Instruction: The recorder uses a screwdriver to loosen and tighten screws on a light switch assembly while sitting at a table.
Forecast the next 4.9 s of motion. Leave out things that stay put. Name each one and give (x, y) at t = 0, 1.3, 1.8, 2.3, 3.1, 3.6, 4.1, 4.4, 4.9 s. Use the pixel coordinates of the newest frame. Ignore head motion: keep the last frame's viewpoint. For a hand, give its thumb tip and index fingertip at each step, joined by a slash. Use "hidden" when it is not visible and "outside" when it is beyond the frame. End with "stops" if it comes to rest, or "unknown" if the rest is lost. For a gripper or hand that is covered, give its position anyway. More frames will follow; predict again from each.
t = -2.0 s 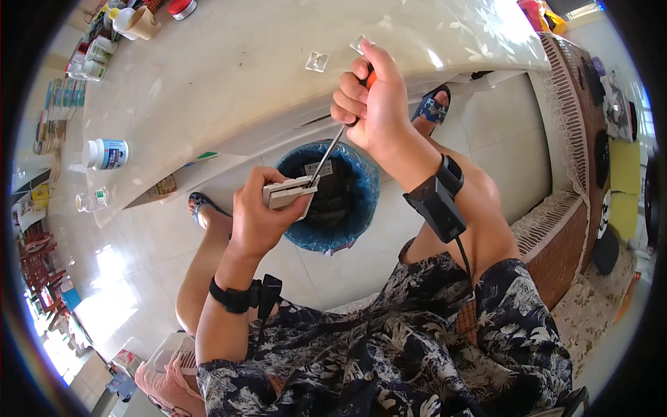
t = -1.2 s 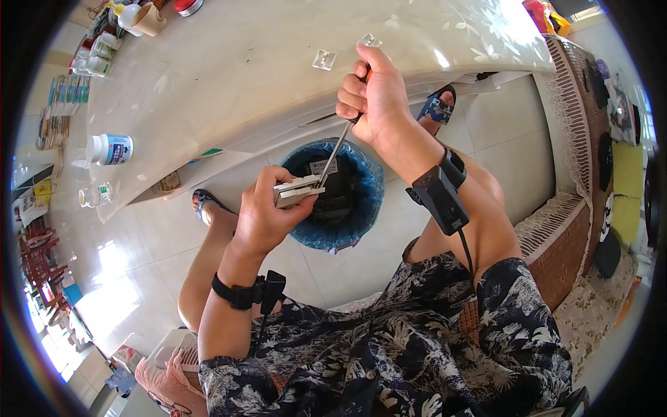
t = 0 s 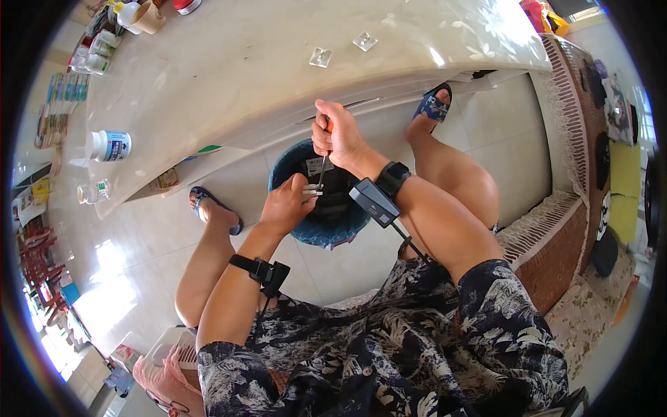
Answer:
white light switch assembly: (311, 191) (317, 198) (319, 200) (320, 203) (312, 194) (307, 188) (252, 184) (240, 190) (245, 193)
orange and black screwdriver: (327, 148) (325, 161) (322, 167) (318, 172) (327, 168) (327, 156) (317, 133) (313, 163) (315, 172)
left hand: (313, 200)/(302, 185) (317, 208)/(310, 195) (319, 209)/(313, 198) (310, 212)/(313, 201) (319, 209)/(316, 204) (308, 196)/(299, 185) (258, 185)/(234, 175) (254, 196)/(222, 186) (260, 201)/(225, 189)
right hand: (318, 101)/(327, 124) (316, 127)/(327, 140) unknown

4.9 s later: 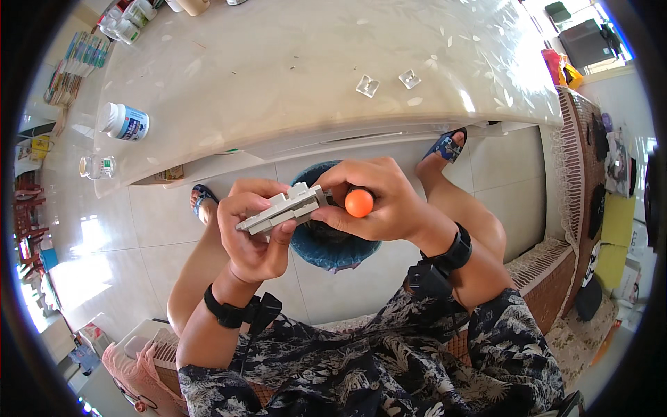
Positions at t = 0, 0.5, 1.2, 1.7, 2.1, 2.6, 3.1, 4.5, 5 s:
white light switch assembly: (283, 210) (285, 204) (299, 200) (313, 205) (314, 205) (320, 206) (319, 202) (321, 204) (317, 213)
orange and black screwdriver: (359, 201) (350, 188) (424, 167) (441, 175) (437, 186) (403, 157) (363, 157) (389, 179) (370, 173)
left hand: (297, 221)/(263, 201) (292, 209)/(263, 189) (307, 200)/(288, 183) (317, 199)/(297, 184) (320, 197)/(301, 188) (329, 205)/(306, 192) (326, 208)/(311, 195) (341, 197)/(325, 195) (336, 210)/(325, 204)
right hand: (321, 212)/(322, 192) (314, 203)/(331, 191) (508, 123)/(464, 155) (540, 143)/(484, 181) (536, 173)/(474, 202) (458, 85)/(442, 125) (380, 104)/(382, 124) (356, 166)/(367, 187) (339, 165)/(356, 188)

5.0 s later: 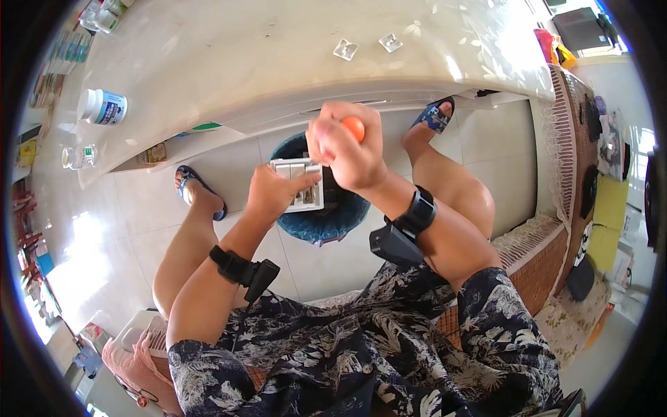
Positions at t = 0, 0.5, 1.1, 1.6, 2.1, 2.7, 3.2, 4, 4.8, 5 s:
white light switch assembly: (297, 183) (268, 169) (260, 166) (261, 169) (267, 168) (303, 171) (303, 183) (303, 183) (286, 170) (298, 172)
orange and black screwdriver: (346, 133) (319, 145) (352, 121) (384, 67) (401, 60) (424, 110) (414, 133) (428, 107) (431, 108) (436, 100)
small white plastic switch piece: hidden (289, 161) (295, 117) (370, 51) stops
left hand: (316, 179)/(306, 174) (289, 174)/(271, 165) (283, 171)/(262, 150) (279, 175)/(265, 147) (283, 171)/(273, 150) (315, 180)/(301, 164) (320, 184)/(299, 172) (321, 187)/(293, 165) (263, 149)/(270, 140) (256, 145)/(287, 141)
right hand: (312, 125)/(332, 150) (300, 173)/(305, 150) (317, 126)/(319, 116) (376, 64)/(381, 60) (379, 54)/(385, 48) (503, 33)/(499, 69) (472, 110)/(470, 129) (494, 60)/(492, 88) (497, 51)/(489, 86) (453, 37)/(454, 70)

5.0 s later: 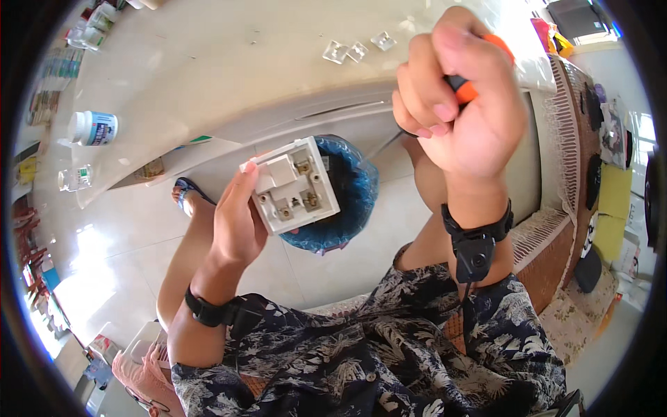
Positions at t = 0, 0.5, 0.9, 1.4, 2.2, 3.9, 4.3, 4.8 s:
white light switch assembly: (292, 186) (272, 166) (275, 172) (273, 180) (283, 188) (291, 178) (298, 173) (311, 194)
orange and black screwdriver: (436, 107) (322, 158) (310, 186) (321, 203) (309, 179) (308, 279) (340, 203) (329, 171)
left hand: (245, 160)/(279, 153) (269, 193)/(266, 137) (293, 224)/(268, 133) (276, 332)/(258, 131) (290, 220)/(281, 153) (246, 151)/(295, 145) (305, 189)/(294, 151) (321, 205)/(309, 182)
right hand: (452, 31)/(455, 70) (300, 167)/(300, 151) (299, 184)/(260, 167) (303, 193)/(261, 174) (285, 184)/(266, 154) (333, 361)/(326, 321) (354, 227)/(360, 231) (341, 130)/(342, 157)

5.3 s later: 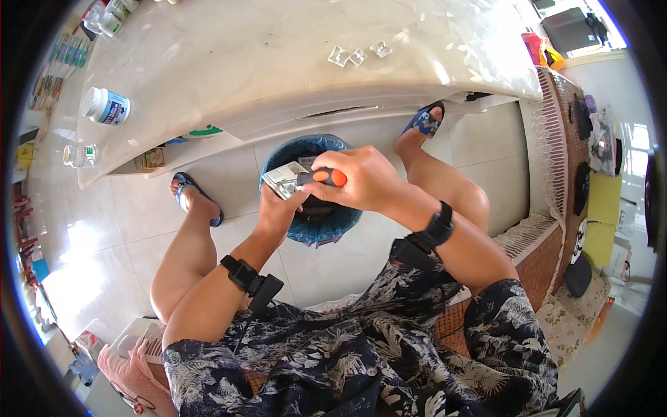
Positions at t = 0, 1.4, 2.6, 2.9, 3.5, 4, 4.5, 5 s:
white light switch assembly: (287, 180) (276, 197) (275, 192) (269, 193) (268, 187) (267, 180) stops
orange and black screwdriver: (316, 177) (318, 206) (312, 210) (317, 197) (319, 193) (319, 207) (314, 215) (311, 199)
left hand: (309, 192)/(300, 173) (291, 210)/(277, 200) (285, 205)/(271, 189) (271, 207)/(270, 194) (273, 202)/(267, 191) (275, 191)/(269, 175) (281, 199)/(264, 178) (268, 194)/(267, 179)
right hand: (316, 180)/(324, 169) (310, 209)/(322, 214) (303, 200)/(318, 225) (311, 200)/(320, 208) (313, 196)/(325, 201) (319, 212)/(328, 230) (302, 201)/(301, 217) (303, 200)/(311, 209)

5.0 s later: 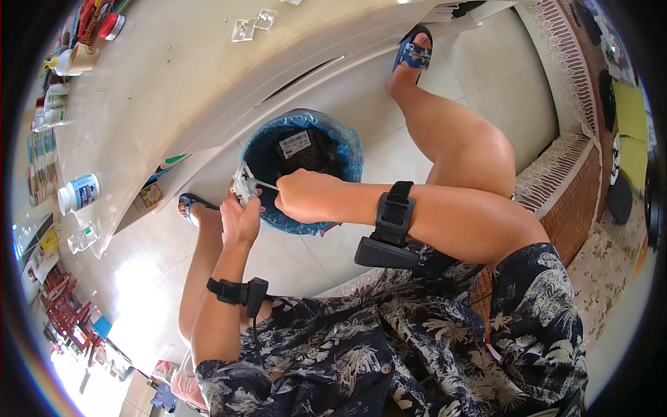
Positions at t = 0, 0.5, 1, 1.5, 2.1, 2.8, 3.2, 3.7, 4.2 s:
white light switch assembly: (245, 185) (252, 186) (248, 183) (230, 181) (231, 177) (223, 182) (172, 185) (163, 168) (178, 178)
orange and black screwdriver: (290, 193) (295, 190) (301, 211) (275, 131) (260, 145) (262, 177) (200, 211) (189, 202) (199, 195)
left hand: (252, 197)/(249, 179) (259, 201)/(260, 187) (258, 191)/(235, 176) (233, 193)/(246, 165) (235, 195)/(246, 167) (218, 196)/(236, 175) (173, 199)/(192, 186) (171, 196)/(191, 188) (178, 198)/(196, 179)
right hand: (279, 198)/(294, 202) (292, 202)/(305, 201) (288, 209)/(306, 226) (267, 157)/(283, 147) (231, 175)/(263, 160) (261, 185)/(261, 176) (288, 178)/(298, 174) (323, 194)/(327, 192) (322, 194)/(324, 192)

